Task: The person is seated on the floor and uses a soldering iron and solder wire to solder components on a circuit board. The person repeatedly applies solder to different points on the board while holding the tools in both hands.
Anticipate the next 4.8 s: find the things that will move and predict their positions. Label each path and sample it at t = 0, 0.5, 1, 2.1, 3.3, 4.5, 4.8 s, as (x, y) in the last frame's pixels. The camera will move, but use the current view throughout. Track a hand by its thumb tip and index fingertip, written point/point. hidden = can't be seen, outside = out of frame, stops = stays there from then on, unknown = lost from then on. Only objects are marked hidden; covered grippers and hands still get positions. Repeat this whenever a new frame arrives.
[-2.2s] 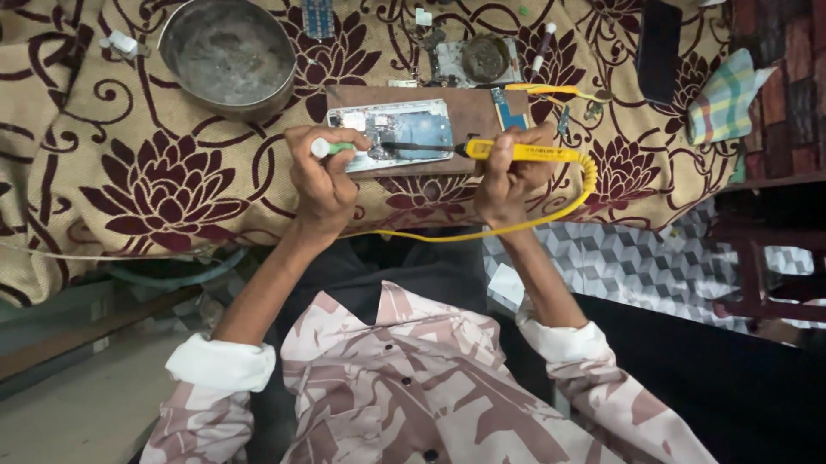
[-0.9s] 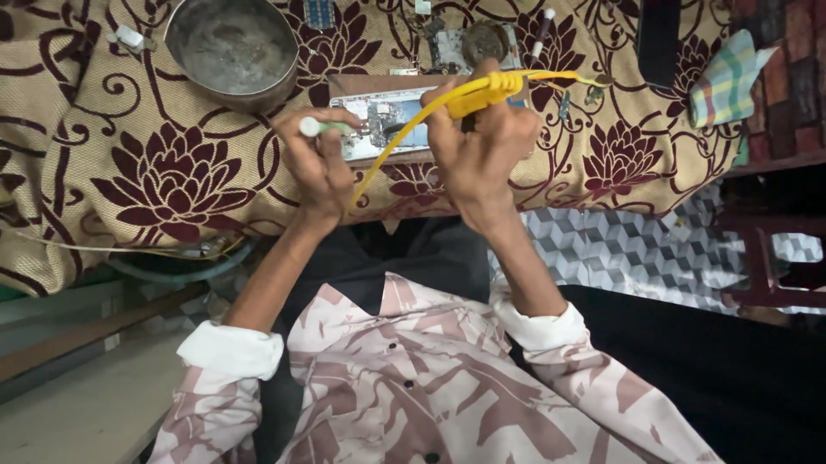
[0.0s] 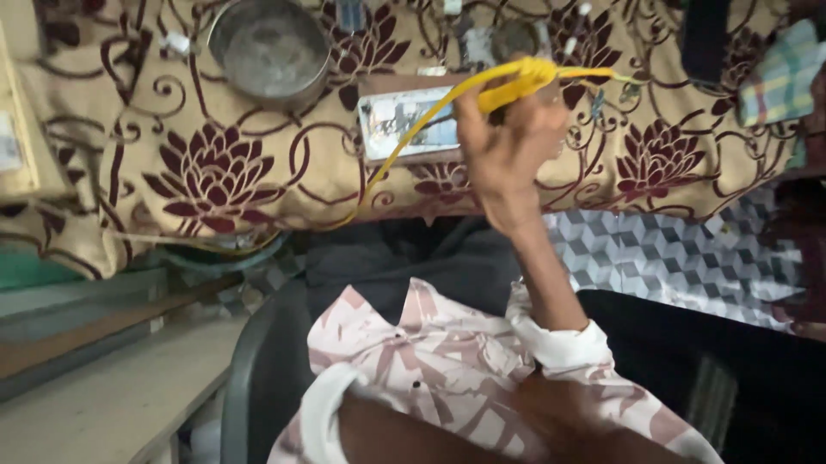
yellow soldering iron: (496, 97) (498, 127) (501, 139) (523, 162) (519, 162) (483, 122) (505, 99)
green screwdriver with white cap: (288, 205) (294, 109) (341, 117) (321, 144) (329, 144) (281, 225) (279, 205)
left hand: (279, 314)/(280, 288) (319, 107)/(294, 90) (355, 122)/(344, 113) (321, 145)/(323, 137) (336, 145)/(330, 138) (283, 210)/(289, 197) (223, 283)/(224, 262)
right hand: (464, 84)/(495, 72) (487, 106)/(494, 117) (507, 120)/(504, 139) (555, 156)/(538, 156) (540, 152)/(533, 159) (456, 107)/(481, 133) (477, 87)/(490, 102)

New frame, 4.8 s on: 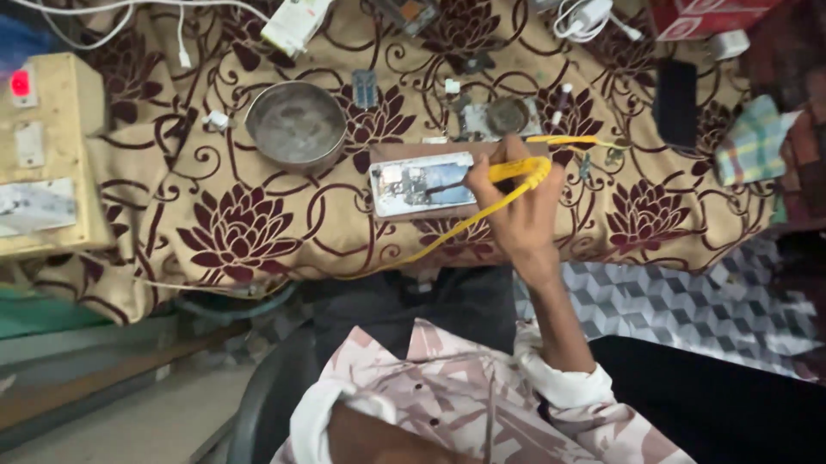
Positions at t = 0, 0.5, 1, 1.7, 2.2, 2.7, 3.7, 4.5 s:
yellow soldering iron: (498, 173) (492, 178) (499, 184) (507, 202) (553, 181) (599, 163) (592, 148) (585, 155)
green screwdriver with white cap: (314, 263) (313, 235) (312, 207) (375, 187) (357, 197) stops
left hand: (271, 327)/(271, 310) (302, 364)/(292, 340) (340, 208)/(323, 188) (371, 185)/(374, 180) (357, 206)/(358, 193) (352, 211)/(353, 195) (357, 209)/(358, 194) (354, 202)/(357, 189)
right hand: (474, 165)/(486, 175) (471, 157)/(489, 171) (477, 167)/(490, 178) (494, 186)/(506, 207) (579, 190)/(555, 175) (620, 157)/(600, 154) (597, 137)/(583, 139) (593, 144)/(575, 145)

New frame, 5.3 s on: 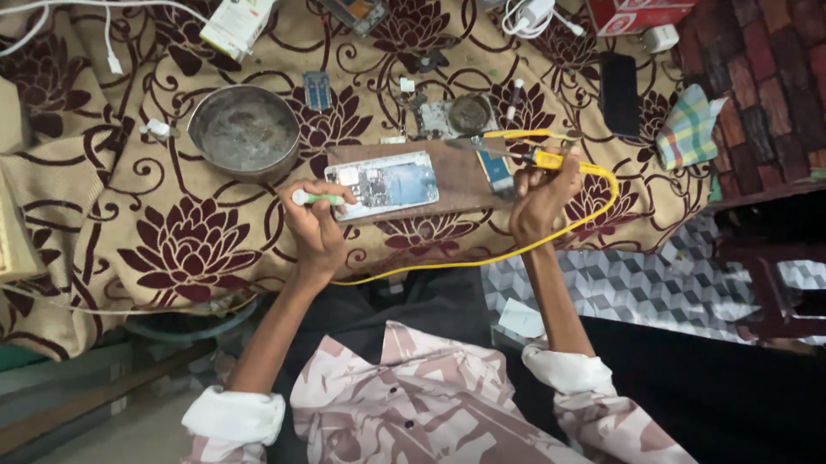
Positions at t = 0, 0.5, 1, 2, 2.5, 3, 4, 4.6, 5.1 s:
yellow soldering iron: (552, 161) (506, 204) (499, 208) (496, 210) (494, 211) (492, 209) (488, 212) (502, 206) (507, 201)
right hand: (584, 150)/(552, 154) (537, 194)/(510, 200) (531, 199)/(508, 202) (526, 201)/(507, 203) (519, 201)/(508, 204) (513, 200)/(507, 205) (513, 198)/(500, 208) (528, 193)/(510, 199) (537, 189)/(512, 197)

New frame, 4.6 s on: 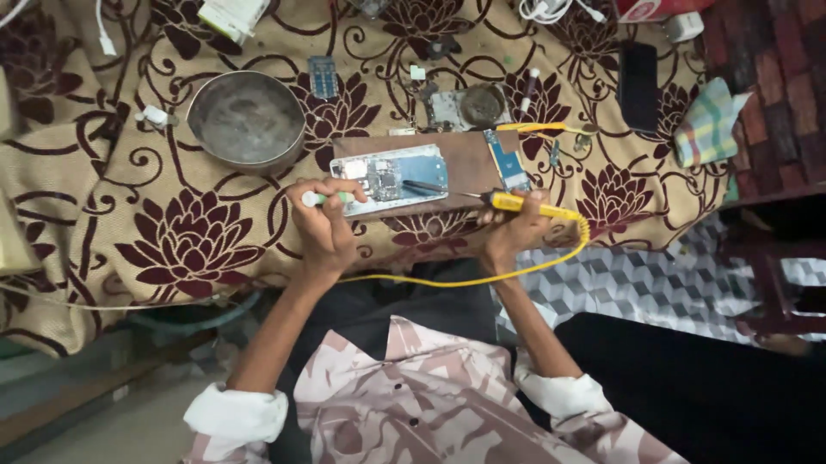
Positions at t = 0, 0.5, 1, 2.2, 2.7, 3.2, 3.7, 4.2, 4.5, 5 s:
yellow soldering iron: (508, 202) (514, 197) (505, 198) (486, 232) (498, 213) (491, 227) (485, 235) (494, 220) (494, 215) (515, 209)
right hand: (536, 190)/(517, 195) (546, 187)/(520, 193) (537, 187)/(515, 194) (495, 220)/(494, 225) (525, 200)/(514, 209) (512, 217)/(506, 232) (504, 225)/(496, 231) (519, 213)/(510, 217) (520, 208)/(499, 211) (532, 200)/(519, 206)

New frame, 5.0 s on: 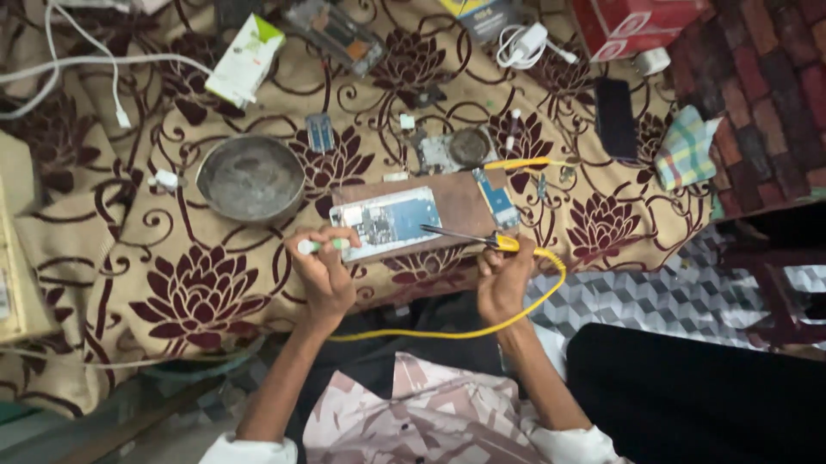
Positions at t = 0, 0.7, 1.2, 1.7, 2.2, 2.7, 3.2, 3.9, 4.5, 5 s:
yellow soldering iron: (506, 244) (506, 235) (487, 235) (529, 221) (537, 225) (537, 226) (524, 232) (497, 204) (499, 184) (511, 207)
green screwdriver with white cap: (324, 245) (332, 253) (336, 260) (326, 256) stops
left hand: (328, 244)/(323, 239) (340, 250)/(331, 244) (346, 256)/(333, 249) (337, 258)/(327, 253) stops
right hand: (521, 234)/(510, 241) (534, 225)/(508, 234) (515, 225)/(499, 229) (566, 214)/(539, 216) (573, 213)/(546, 220) (566, 214)/(547, 220) (548, 215)/(538, 226) (491, 185)/(504, 215) (492, 156)/(495, 176) (504, 186)/(510, 203)

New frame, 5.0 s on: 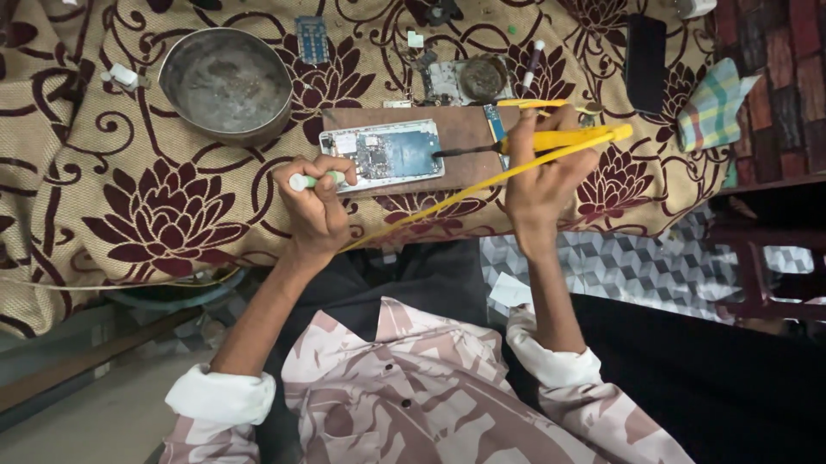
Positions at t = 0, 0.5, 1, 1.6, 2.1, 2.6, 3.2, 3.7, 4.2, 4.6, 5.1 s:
yellow soldering iron: (529, 142) (546, 150) (556, 154) (557, 154) (550, 153) (544, 160) (538, 162) (550, 180) (532, 205) (532, 199) (536, 199)
right hand: (526, 116)/(528, 137) (562, 129)/(551, 150) (582, 135)/(565, 154) (584, 138)/(564, 153) (579, 139)/(555, 150) (568, 144)/(551, 152) (558, 149)/(547, 159) (572, 174)/(556, 174) (547, 201)/(541, 196) (550, 197)/(543, 195) (555, 194)/(546, 193)

